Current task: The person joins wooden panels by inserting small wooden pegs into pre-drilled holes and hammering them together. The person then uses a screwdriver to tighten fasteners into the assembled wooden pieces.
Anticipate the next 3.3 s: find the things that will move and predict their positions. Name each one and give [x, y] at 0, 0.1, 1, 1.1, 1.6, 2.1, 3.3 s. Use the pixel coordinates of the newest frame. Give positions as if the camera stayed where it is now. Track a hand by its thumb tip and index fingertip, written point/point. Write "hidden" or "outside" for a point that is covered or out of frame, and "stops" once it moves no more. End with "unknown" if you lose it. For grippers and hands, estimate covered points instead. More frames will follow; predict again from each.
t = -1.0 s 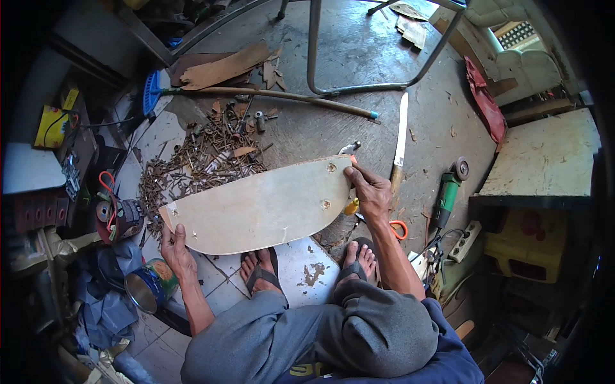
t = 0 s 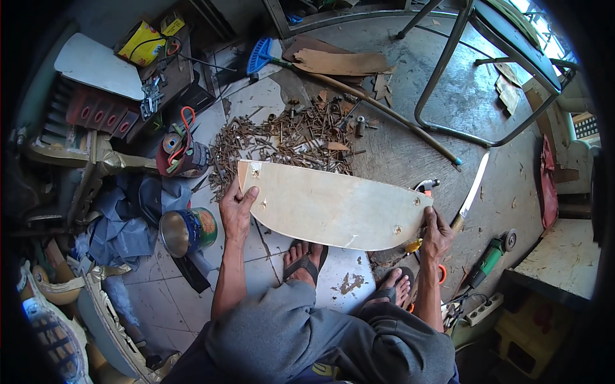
curved light plywood panel: [332, 206] [331, 206] [314, 195] [317, 196] [322, 189] [324, 166] [376, 138]
left hand: [257, 189]/[244, 173] [258, 188]/[245, 172] [254, 185]/[251, 177] [256, 185]/[253, 179] [257, 170]/[256, 167] [253, 134]/[254, 131] [366, 30]/[363, 26]
right hand: [430, 210]/[430, 206] [429, 210]/[430, 206] [391, 185]/[395, 187] [392, 185]/[396, 187] [399, 182]/[400, 185] [402, 181]/[404, 191] [375, 214]/[370, 219]

